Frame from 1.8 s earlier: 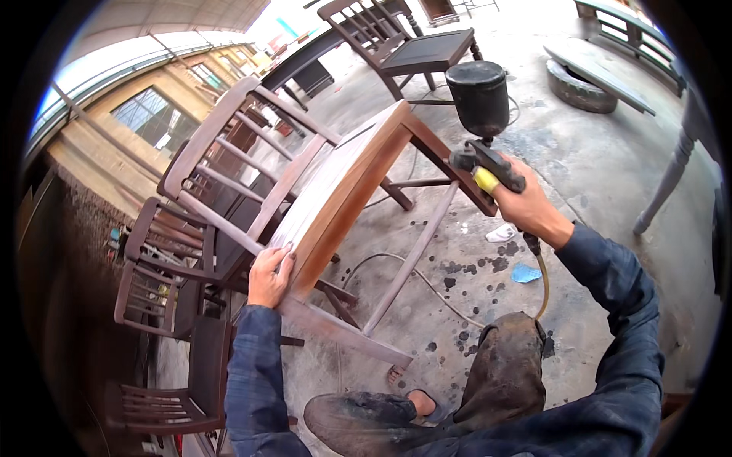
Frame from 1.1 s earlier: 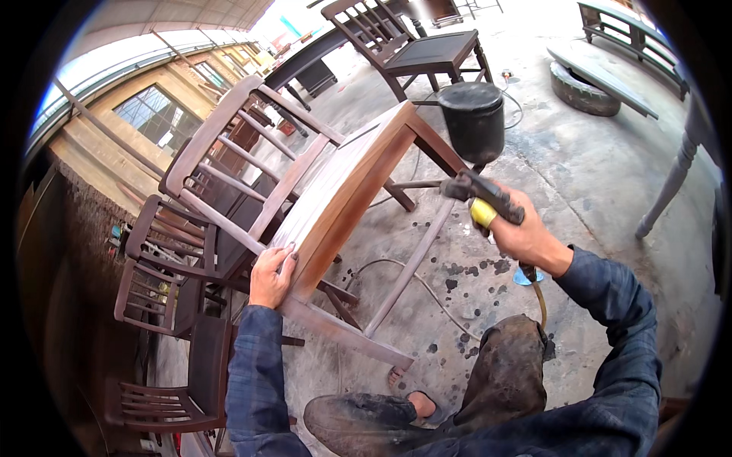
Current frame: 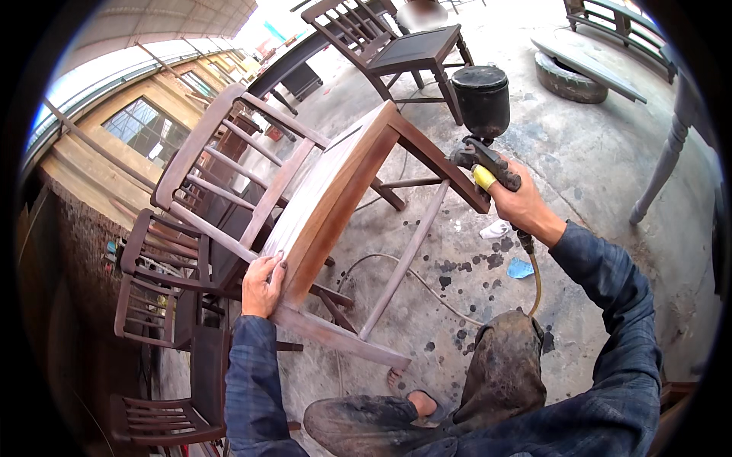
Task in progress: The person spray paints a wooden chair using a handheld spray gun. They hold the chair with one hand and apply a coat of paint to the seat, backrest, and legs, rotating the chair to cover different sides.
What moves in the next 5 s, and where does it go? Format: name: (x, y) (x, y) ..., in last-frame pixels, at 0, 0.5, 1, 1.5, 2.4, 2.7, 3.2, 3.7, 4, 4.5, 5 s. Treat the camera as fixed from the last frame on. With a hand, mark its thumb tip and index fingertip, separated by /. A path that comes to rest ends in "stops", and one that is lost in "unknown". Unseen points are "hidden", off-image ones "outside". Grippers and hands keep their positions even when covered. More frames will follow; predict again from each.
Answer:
wooden slat-back chair with patchy pale seat: (311, 206) (310, 209) (298, 217) (297, 223) (299, 220) (300, 219) (301, 222) (299, 220) (298, 223) (302, 219) (310, 215)
spray gun with black paint cup: (485, 142) (455, 204) (458, 203) (416, 299) (401, 299) (375, 326) (422, 252) (375, 314) (363, 323) (380, 311) (432, 260)
right hand: (480, 174)/(468, 159) (465, 246)/(450, 224) (458, 240)/(457, 244) (416, 349)/(408, 327) (399, 350)/(390, 328) (381, 376)/(369, 357) (413, 302)/(408, 273) (383, 369)/(373, 348) (372, 374)/(364, 357) (385, 360)/(372, 332) (424, 312)/(413, 283)

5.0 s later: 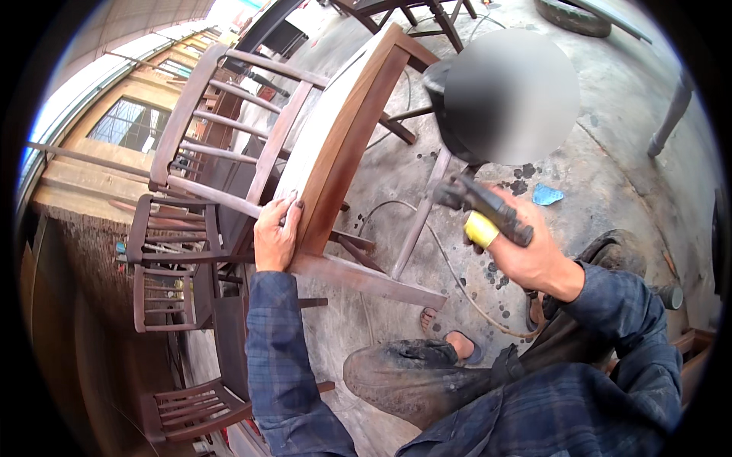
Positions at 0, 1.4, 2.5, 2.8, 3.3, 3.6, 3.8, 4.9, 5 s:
wooden slat-back chair with patchy pale seat: (320, 149) (316, 167) (329, 149) (312, 166) (332, 179) (329, 183) stops
spray gun with black paint cup: (474, 171) (486, 259) (543, 112) (525, 180) (489, 285) (499, 303) (500, 308) (475, 309) (477, 310)
left hand: (297, 206)/(293, 194) (296, 202)/(292, 189) (295, 209)/(292, 195) (293, 202)/(290, 191) (305, 188)/(302, 182) (304, 186)/(301, 179) (303, 191)/(297, 178) (304, 176)/(301, 165) (305, 176)/(301, 166)
right hand: (472, 232)/(454, 201) (503, 302)/(488, 285) (541, 145)/(534, 134) (528, 223)/(518, 208) (498, 337)/(490, 324) (513, 340)/(497, 325) (514, 341)/(498, 324) (482, 348)/(464, 324) (484, 348)/(467, 325)

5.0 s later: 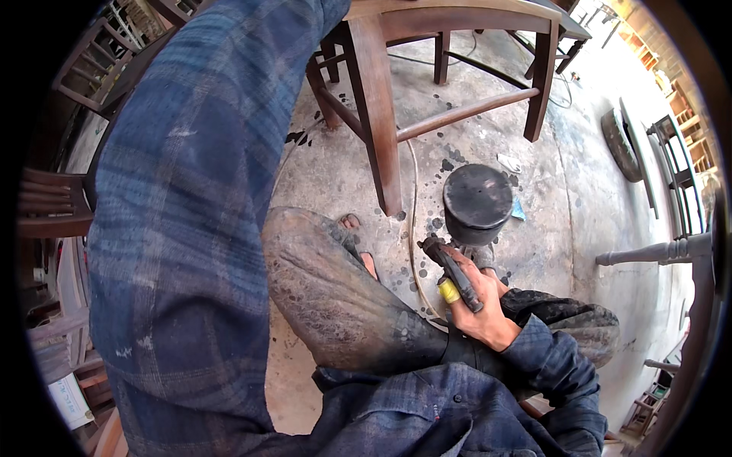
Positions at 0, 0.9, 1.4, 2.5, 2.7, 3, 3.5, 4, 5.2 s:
wooden slat-back chair with patchy pale seat: (412, 29) (413, 26) (414, 24) (404, 23) (403, 20) (403, 22) (398, 24) stops
spray gun with black paint cup: (464, 242) (493, 199) (527, 126) (489, 226) (515, 205) (565, 128) (550, 108) (554, 126) (508, 206)
right hand: (444, 288)/(445, 251) (462, 262)/(464, 226) (485, 198)/(491, 146) (478, 277)/(473, 244) (497, 260)/(490, 230) (542, 190)/(532, 163) (526, 196)/(527, 142) (525, 193)/(523, 139) (497, 258)/(494, 219)

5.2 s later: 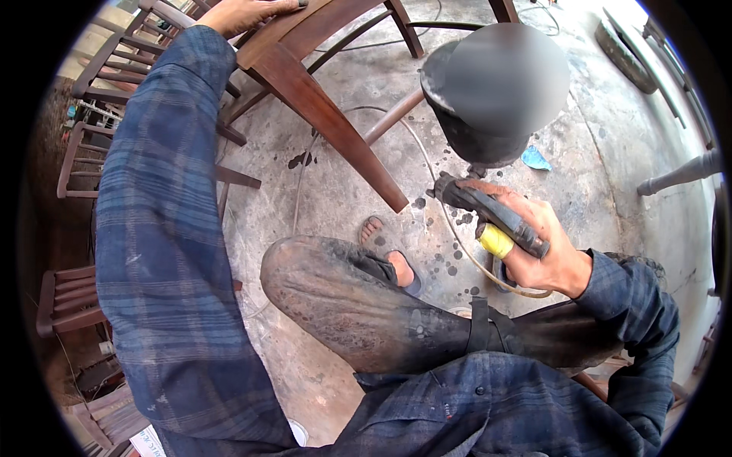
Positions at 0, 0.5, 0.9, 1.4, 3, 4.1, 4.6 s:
wooden slat-back chair with patchy pale seat: (311, 32) (299, 33) (295, 35) (303, 24) (397, 28) (379, 27) (379, 27)
spray gun with black paint cup: (480, 174) (473, 196) (472, 224) (479, 147) (571, 174) (576, 134) (545, 141)
left hand: (294, 6)/(292, 7) (282, 7)/(279, 7) (280, 7)/(277, 8) (269, 15)/(269, 12) (355, 119)/(360, 91) (531, 211)/(538, 195) (559, 206)/(575, 196)
right hand: (486, 236)/(468, 195) (480, 245)/(463, 210) (480, 264)/(468, 235) (479, 220)/(463, 172) (551, 213)/(557, 174) (551, 180)/(557, 142) (524, 205)/(532, 156)

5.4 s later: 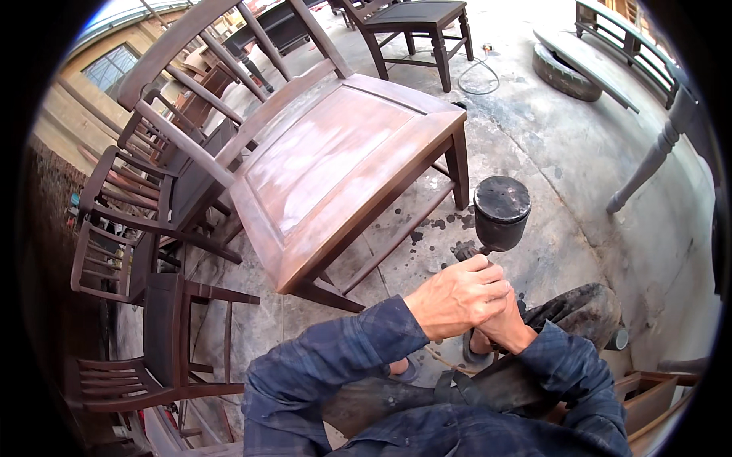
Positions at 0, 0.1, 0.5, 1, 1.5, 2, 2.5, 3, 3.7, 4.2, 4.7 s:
spray gun with black paint cup: (492, 242) (491, 244) (488, 254) (484, 259) (504, 265) (488, 268) (500, 253) (537, 160) (511, 185) (525, 163) (536, 151)
left hand: (482, 314)/(495, 301) (480, 317)/(493, 303) (478, 324)/(494, 307) (471, 337)/(497, 316) (451, 385)/(468, 372) (456, 394)/(468, 383) (454, 390)/(469, 378) stops
right hand: (462, 302)/(467, 278) (462, 304)/(467, 273) (460, 310)/(467, 272) (464, 304)/(470, 268) (489, 291)/(488, 270) (471, 292)/(472, 276) (480, 274)/(483, 255) (520, 192)/(520, 168) (504, 225)/(497, 197) (517, 196)/(511, 173) (524, 179)/(522, 159)

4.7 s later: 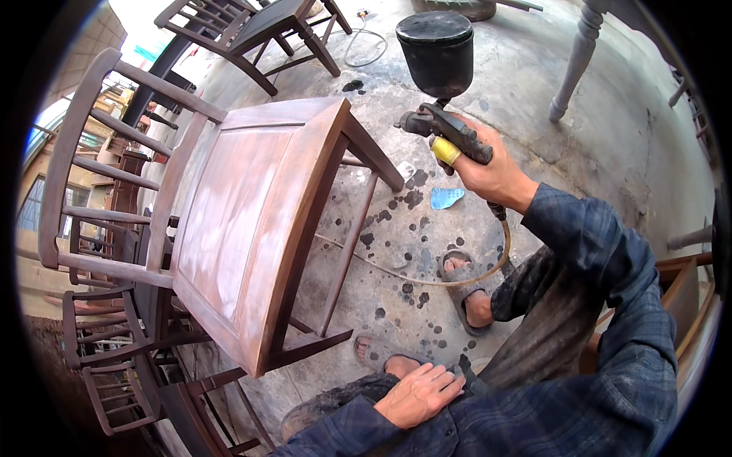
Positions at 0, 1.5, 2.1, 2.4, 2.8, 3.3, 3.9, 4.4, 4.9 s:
spray gun with black paint cup: (440, 107) (432, 143) (398, 247) (420, 188) (407, 247) (386, 301) (380, 333) (341, 380) (334, 322)
right hand: (439, 149)/(428, 125) (433, 188)/(419, 166) (420, 295)/(399, 275) (424, 246)/(413, 221) (417, 301)/(401, 276) (410, 346)/(390, 332) (393, 381)/(378, 369) (377, 416)/(335, 404) (376, 372)/(326, 356)

